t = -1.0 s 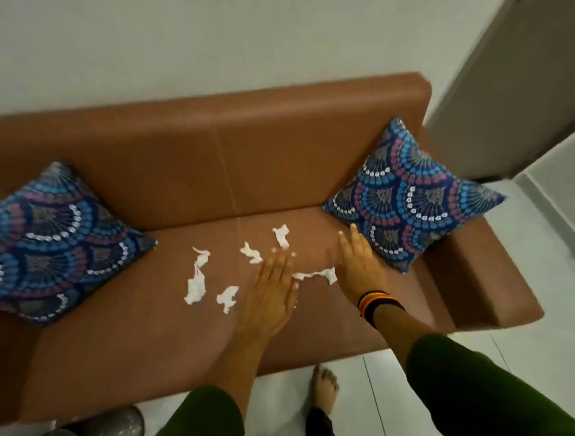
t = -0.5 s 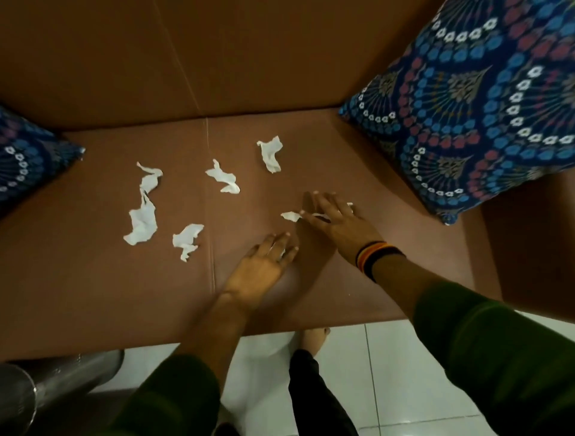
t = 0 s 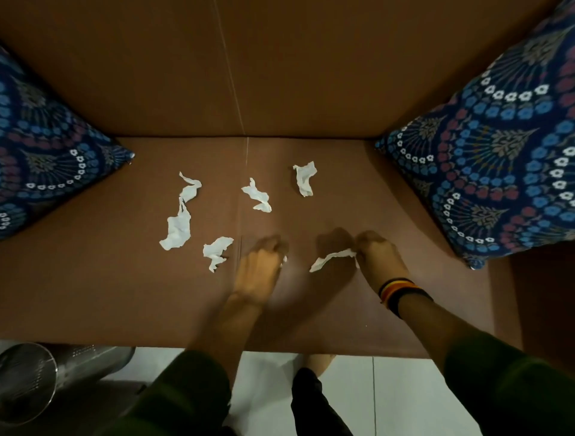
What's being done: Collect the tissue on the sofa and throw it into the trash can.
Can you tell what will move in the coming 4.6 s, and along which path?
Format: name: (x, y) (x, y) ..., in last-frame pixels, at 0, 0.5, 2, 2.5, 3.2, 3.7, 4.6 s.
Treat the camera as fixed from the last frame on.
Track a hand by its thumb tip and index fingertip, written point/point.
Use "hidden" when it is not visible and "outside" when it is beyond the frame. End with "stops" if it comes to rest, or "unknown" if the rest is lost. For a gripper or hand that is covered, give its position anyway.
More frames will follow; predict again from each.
crumpled white tissue: (305, 178) (300, 184) outside hidden hidden hidden hidden
crumpled white tissue: (257, 195) (270, 208) outside hidden hidden hidden hidden
twisted white tissue strip: (334, 257) (318, 250) hidden hidden hidden (230, 245) (54, 333)
large white tissue piece: (177, 228) (177, 228) (177, 228) (177, 228) (177, 228) (180, 223) (37, 320)
curled white tissue piece: (190, 188) (190, 188) (190, 188) (190, 188) (190, 188) (190, 188) (56, 300)
left hand: (271, 260)/(283, 247) (257, 215)/(266, 211) outside outside (214, 262)/(223, 232) (162, 246)/(161, 216) outside/(4, 343)
right hand: (364, 253)/(357, 247) (307, 186)/(299, 177) (8, 385)/(8, 380) (29, 386)/(9, 353) (299, 268)/(304, 224) (232, 226)/(223, 204) (62, 309)/(48, 312)

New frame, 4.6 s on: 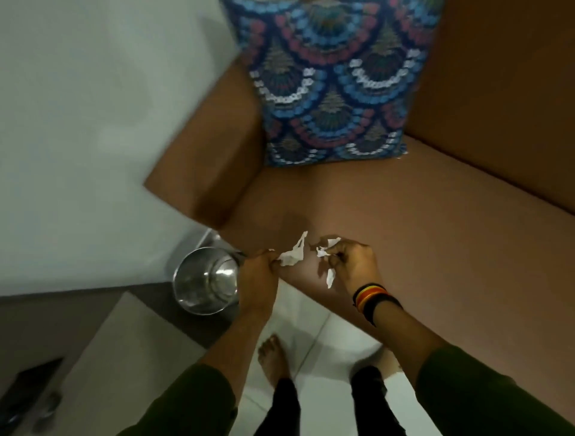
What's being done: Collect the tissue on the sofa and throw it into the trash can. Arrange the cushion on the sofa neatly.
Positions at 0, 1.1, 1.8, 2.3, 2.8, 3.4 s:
blue patterned cushion: (332, 76) (332, 76) (337, 72) (444, 116) (508, 143) (508, 143)
left hand: (275, 258)/(280, 259) (225, 255)/(217, 235) (322, 87)/(280, 78) (438, 97)/(397, 79) outside/(566, 169) outside
right hand: (337, 259)/(325, 256) (258, 256)/(259, 223) (379, 92)/(414, 70) (485, 136)/(520, 136) outside outside

